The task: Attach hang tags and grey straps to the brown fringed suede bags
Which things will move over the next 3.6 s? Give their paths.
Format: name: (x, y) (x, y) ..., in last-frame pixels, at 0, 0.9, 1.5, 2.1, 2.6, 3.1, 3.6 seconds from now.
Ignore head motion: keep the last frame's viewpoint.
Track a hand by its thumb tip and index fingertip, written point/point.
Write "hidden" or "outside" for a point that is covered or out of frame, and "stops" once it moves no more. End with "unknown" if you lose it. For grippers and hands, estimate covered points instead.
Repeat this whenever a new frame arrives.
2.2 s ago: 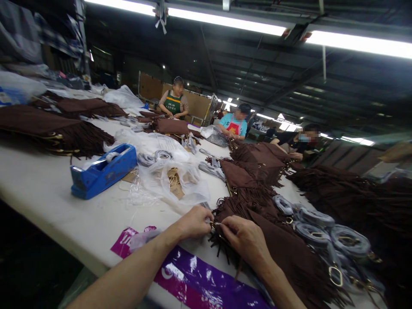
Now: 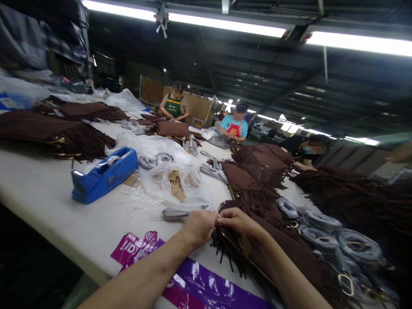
brown fringed suede bag: (283, 257) (288, 259) (288, 257) (290, 258) (285, 252) (288, 255) (292, 263)
brown paper hang tag: (245, 245) (226, 249) (226, 247) (225, 245) (211, 243) hidden hidden
left hand: (213, 225)/(215, 222) (216, 210)/(212, 211) (222, 217)/(218, 217) (214, 220)/(212, 223) (216, 214)/(213, 213) (219, 220)/(223, 216) (200, 197)/(206, 197)
right hand: (216, 221)/(221, 227) (214, 216)/(213, 220) (217, 215)/(217, 223) (221, 214)/(221, 220) (222, 248)/(211, 241) (223, 224)/(216, 228) (223, 219)/(219, 227)

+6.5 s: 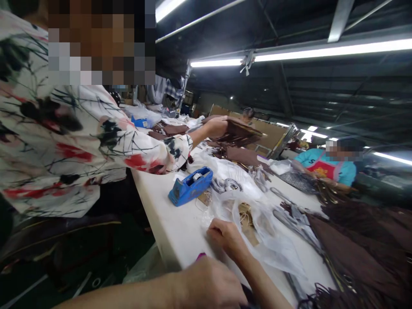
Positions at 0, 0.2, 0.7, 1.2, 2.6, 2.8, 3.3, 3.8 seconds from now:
left hand: (236, 291)/(244, 283) (197, 225)/(204, 217) (179, 188)/(182, 196) (218, 222)/(210, 238) unknown
right hand: (213, 231)/(212, 237) (211, 229)/(210, 235) (211, 226)/(211, 233) (235, 222)/(232, 206) unknown

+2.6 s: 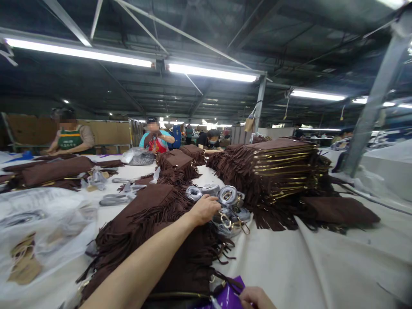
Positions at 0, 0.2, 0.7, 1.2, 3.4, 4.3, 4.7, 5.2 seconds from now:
brown fringed suede bag: (180, 266) (180, 266) (180, 266) (180, 266) hidden (192, 250) (182, 246) (192, 244)
coiled grey strap with gold clasps: (210, 194) (202, 213) outside outside outside outside outside outside
left hand: (218, 210)/(218, 214) (210, 194)/(210, 203) outside/(157, 303) outside unknown

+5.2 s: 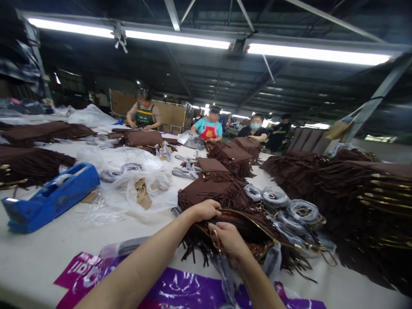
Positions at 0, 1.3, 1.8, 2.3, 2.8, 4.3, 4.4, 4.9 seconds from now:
brown fringed suede bag: (246, 235) (248, 234) (248, 235) (248, 234) (248, 236) (251, 236) (253, 236) (235, 219)
coiled grey strap with gold clasps: (228, 288) (226, 279) (228, 281) (228, 283) (226, 285) (222, 296) stops
left hand: (220, 217)/(220, 217) (203, 228)/(207, 228) (203, 224)/(205, 226) (203, 225)/(205, 226) (202, 223)/(211, 226) (214, 239)/(211, 241) (215, 240)/(212, 240) (212, 238)/(206, 237)
right hand: (205, 224)/(215, 235) (209, 227)/(209, 234) (210, 231)/(212, 235) (207, 232)/(216, 245) (206, 231)/(213, 243) (220, 231)/(221, 229) (221, 227)/(221, 225) unknown

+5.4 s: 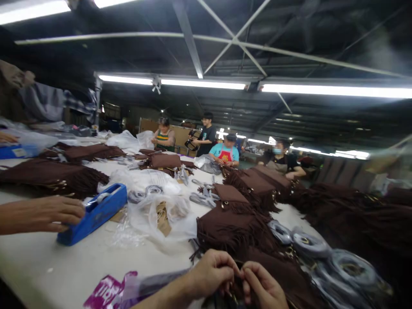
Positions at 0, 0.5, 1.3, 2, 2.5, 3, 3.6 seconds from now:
brown fringed suede bag: (274, 275) (287, 290) (286, 293) (275, 299) (279, 291) (277, 295) (269, 295)
left hand: (235, 275)/(237, 276) (234, 276)/(238, 271) (231, 276)/(236, 272) (234, 277)/(243, 263) (241, 257)/(240, 261) (236, 287)/(233, 291) (223, 290)/(225, 284)
right hand: (243, 271)/(241, 275) (240, 270)/(237, 278) (236, 274)/(234, 286) unknown

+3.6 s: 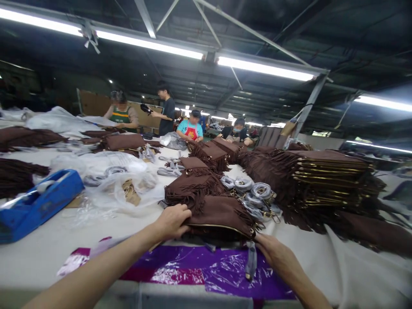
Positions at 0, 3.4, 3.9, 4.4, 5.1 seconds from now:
brown fringed suede bag: (216, 218) (194, 215) stops
brown fringed suede bag: (192, 186) (204, 189) (226, 218) (235, 232) (229, 216)
left hand: (186, 226)/(187, 222) (185, 175)/(186, 175) (236, 239)/(233, 234) (176, 214)/(182, 215) (186, 196)/(184, 200)

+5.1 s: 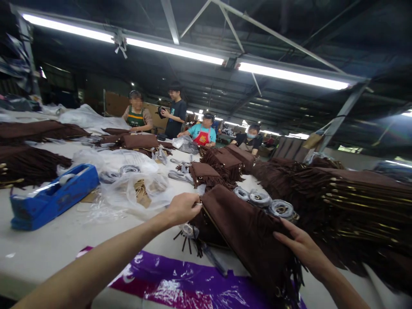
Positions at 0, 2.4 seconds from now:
left hand: (199, 205)/(197, 209) (58, 212)/(70, 212)
right hand: (274, 229)/(265, 217) (126, 246)/(128, 253)

